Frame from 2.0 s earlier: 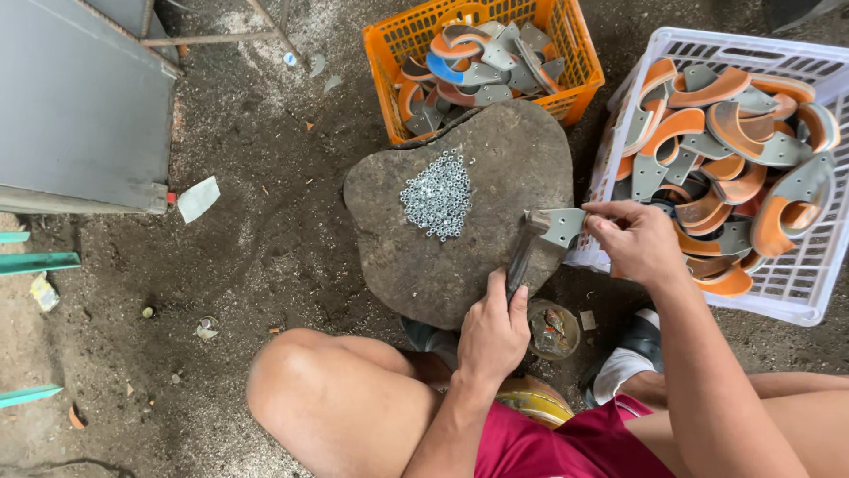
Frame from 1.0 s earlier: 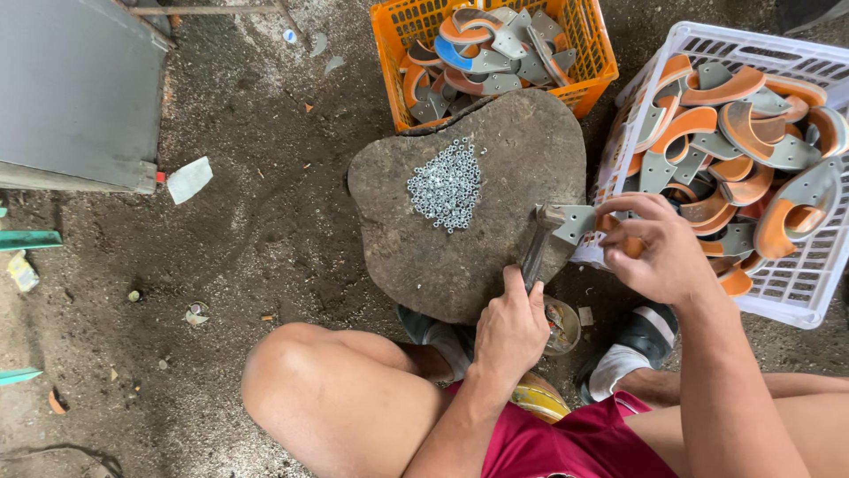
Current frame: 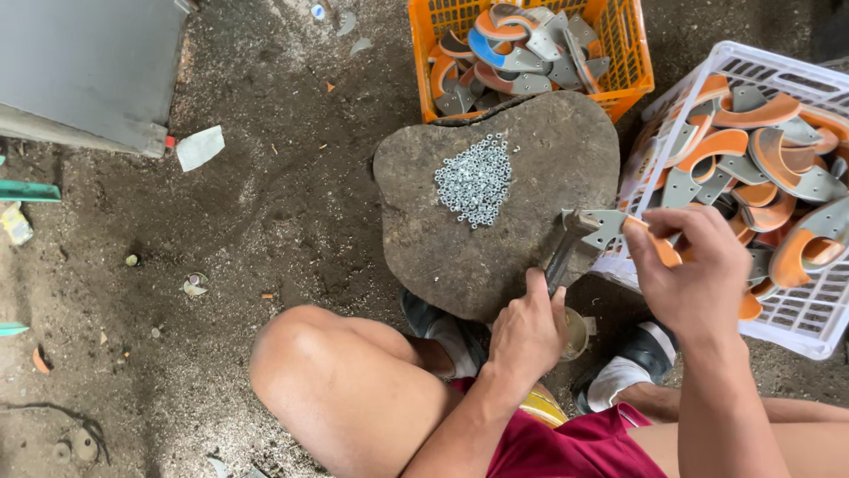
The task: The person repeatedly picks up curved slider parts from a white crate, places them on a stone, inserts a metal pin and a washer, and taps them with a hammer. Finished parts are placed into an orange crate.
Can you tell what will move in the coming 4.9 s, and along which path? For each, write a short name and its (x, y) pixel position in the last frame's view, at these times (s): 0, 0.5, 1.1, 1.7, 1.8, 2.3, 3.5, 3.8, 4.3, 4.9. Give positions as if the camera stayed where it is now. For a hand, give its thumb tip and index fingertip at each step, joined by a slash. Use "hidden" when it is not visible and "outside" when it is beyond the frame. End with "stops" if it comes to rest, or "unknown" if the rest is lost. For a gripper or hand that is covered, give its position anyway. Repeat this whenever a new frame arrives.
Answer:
metal hammer: (561, 252) (567, 243) (558, 250) (559, 252) (560, 253) (559, 251) (585, 247) (603, 264) (620, 260) (605, 246)
orange and grey curved slider part: (629, 227) (627, 228) (627, 228) (602, 224) (600, 227) (600, 226) (627, 227) (633, 230) stops
left hand: (562, 292)/(540, 281) (560, 323)/(553, 324) (558, 292)/(536, 280) (559, 291)/(538, 280) (559, 291)/(538, 279) (559, 291)/(538, 282) (584, 276)/(560, 272) (605, 310)/(583, 296) (611, 292)/(589, 279) (599, 277)/(575, 280)
right hand: (621, 229)/(642, 214) (483, 223)/(497, 221) (633, 224)/(631, 212) (612, 230)/(609, 215) (608, 232)/(606, 216) (609, 231)/(607, 218) (633, 233)/(635, 210) (630, 232)/(635, 210) (634, 236)/(628, 211) (633, 230)/(635, 210)

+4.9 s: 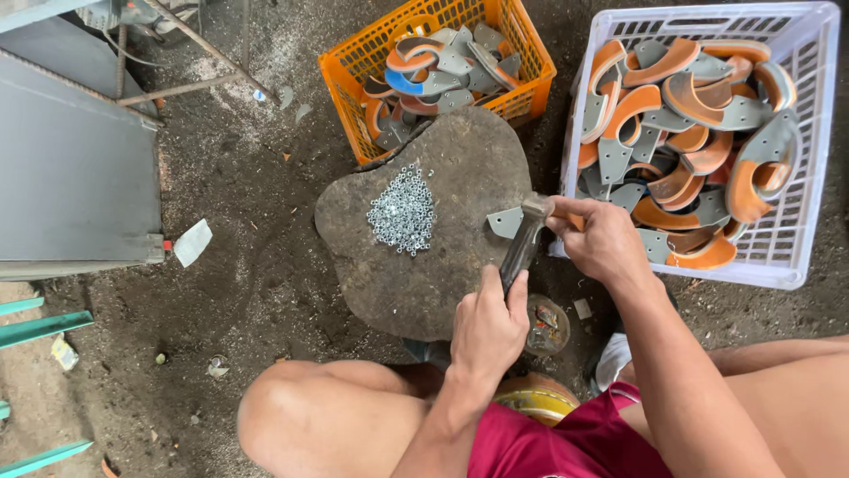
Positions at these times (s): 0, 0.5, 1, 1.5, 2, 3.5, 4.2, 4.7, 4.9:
metal hammer: (521, 243) (504, 244) (492, 256) (498, 238) (493, 259) (498, 255) (506, 279) (493, 257) (503, 266)
orange and grey curved slider part: (561, 219) (550, 215) (546, 216) (538, 220) (538, 220) (543, 212) (540, 207) (546, 215) (546, 218)
left hand: (523, 273)/(504, 281) (508, 272)/(489, 278) (498, 287)/(475, 288) (508, 317)/(503, 313) (500, 293)/(477, 293) (502, 291)/(486, 297) (509, 325)/(505, 316) (499, 289)/(482, 294) (506, 299)/(486, 305)
right hand: (554, 219)/(553, 199) (552, 221)/(551, 201) (542, 208)/(548, 185) (427, 254)/(435, 252) (538, 228)/(546, 219) (545, 218)/(551, 194) (545, 218)/(546, 191) (552, 223)/(554, 196) (549, 224)/(554, 195)

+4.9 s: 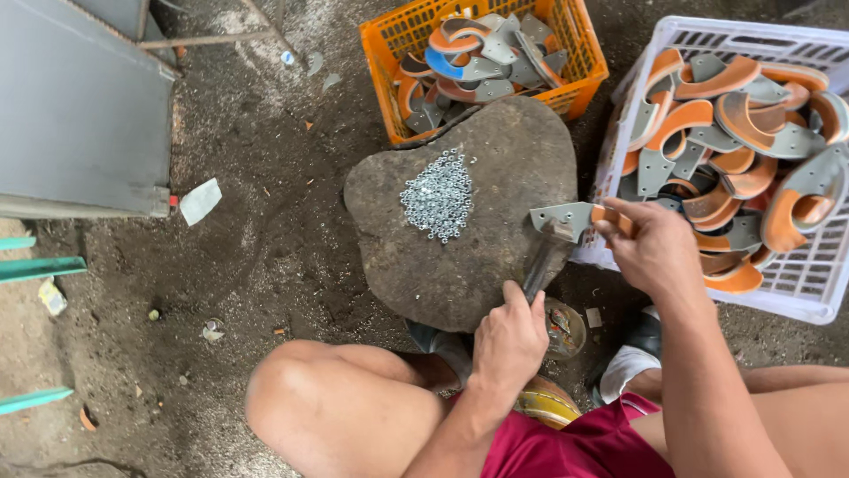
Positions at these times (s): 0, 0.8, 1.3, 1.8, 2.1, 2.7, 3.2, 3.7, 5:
metal hammer: (541, 262) (557, 247) (545, 262) (543, 266) (543, 265) (537, 265) (541, 245) (531, 243) (521, 264)
orange and grey curved slider part: (594, 218) (592, 232) (592, 232) (592, 232) (592, 232) (593, 219) (598, 218) (595, 219) (479, 92)
left hand: (541, 294)/(517, 299) (545, 318)/(540, 325) (538, 297)/(517, 304) (539, 297)/(515, 301) (538, 299)/(517, 306) (539, 296)/(521, 299) (542, 279)/(521, 273) (537, 281)/(520, 281) (527, 289)/(510, 296)
right hand: (596, 224)/(605, 195) (473, 226)/(480, 227) (556, 207)/(551, 199) (553, 220)/(554, 210) (555, 219)/(553, 209) (583, 220)/(598, 227) (584, 218)/(601, 224) (586, 219)/(605, 224) (662, 253)/(680, 238)

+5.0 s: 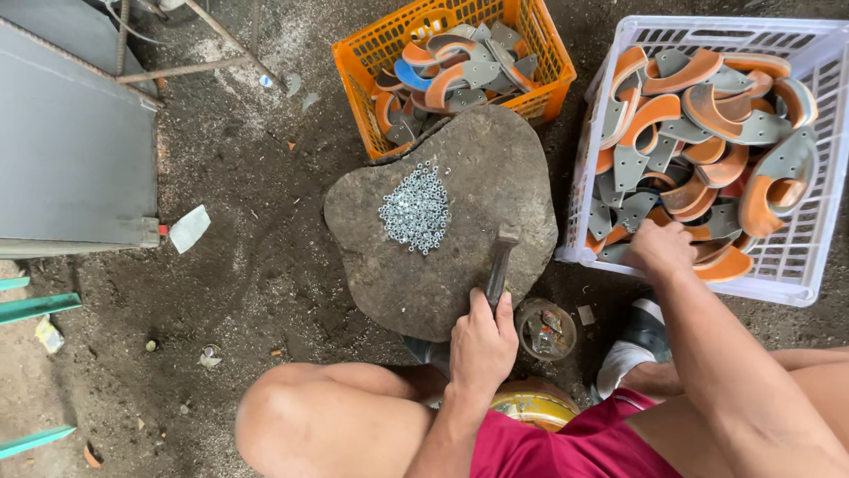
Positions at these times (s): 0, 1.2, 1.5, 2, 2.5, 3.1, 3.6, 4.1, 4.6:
metal hammer: (499, 268) (507, 258) (507, 257) (504, 256) (505, 259) (512, 239) (514, 241) (504, 257) (502, 259)
orange and grey curved slider part: (710, 270) (582, 236) (581, 235) (569, 221) (562, 219) (562, 219) (562, 219) (541, 216) (539, 217)
left hand: (506, 294)/(490, 301) (510, 289)/(489, 289) (510, 290)/(491, 294) (507, 287)/(490, 294) (510, 290)/(491, 296) (502, 314)/(483, 298) (509, 306)/(501, 309) (508, 289)/(482, 285) (507, 288)/(485, 289)
right hand: (639, 249)/(656, 234) (562, 201)/(565, 224) (587, 224)/(581, 222) (564, 227)/(559, 211) (551, 202)/(550, 178) (442, 244)/(442, 241) (425, 247)/(430, 243) (546, 216)/(546, 207) (545, 219)/(542, 209)

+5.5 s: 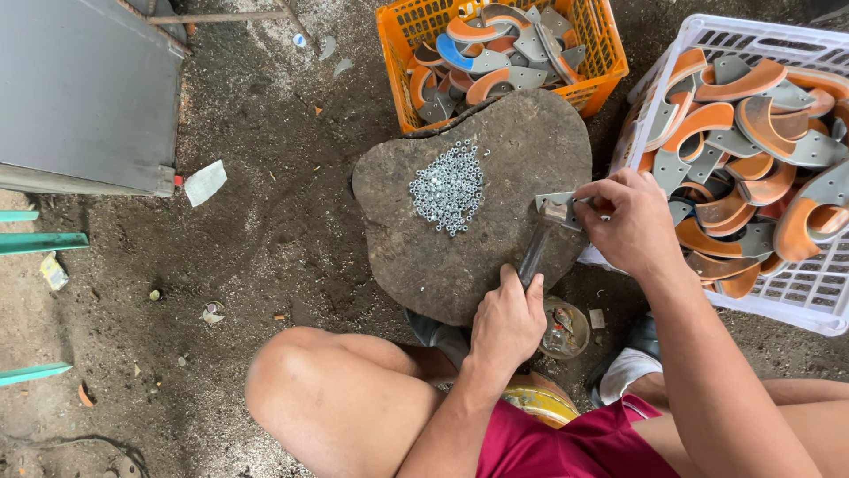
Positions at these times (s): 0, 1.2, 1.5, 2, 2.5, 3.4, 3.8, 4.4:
metal hammer: (537, 247) (554, 227) (581, 229) (543, 241) (563, 221) (538, 241) stops
orange and grey curved slider part: (576, 208) (597, 207) (602, 205) (603, 208) (615, 214) (588, 206) (590, 204) (599, 206)
left hand: (540, 276)/(519, 282) (558, 256)/(538, 257) (575, 258)/(553, 256) (549, 267)/(520, 261) (557, 297)/(543, 306) (541, 269)/(515, 271) stops
right hand: (580, 208)/(578, 196) (603, 207)/(610, 185) (603, 211)/(608, 192) (603, 197)/(613, 188) (478, 231)/(470, 223) (588, 226)/(579, 215) (593, 232)/(576, 218) (598, 218)/(605, 195)

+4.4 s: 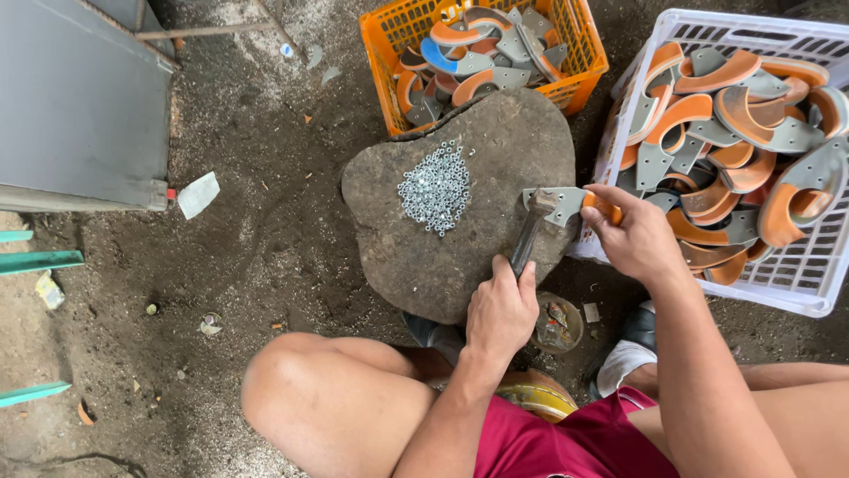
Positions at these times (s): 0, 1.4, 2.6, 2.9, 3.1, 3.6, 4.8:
metal hammer: (527, 235) (525, 244) (543, 243) (539, 244) (540, 243) (539, 244) (527, 243)
orange and grey curved slider part: (586, 202) (583, 201) (597, 217) stops
left hand: (531, 265)/(509, 272) (531, 270)/(510, 270) (540, 277)/(518, 287) (537, 276)/(516, 285) (538, 277)/(516, 284) (538, 277)/(516, 283) (532, 274)/(513, 276)
right hand: (585, 214)/(592, 191) (584, 210)/(590, 186) (544, 177)/(541, 167) (547, 190)/(545, 178) (545, 192)/(545, 182) (543, 182)/(552, 173) (590, 209)/(610, 210)

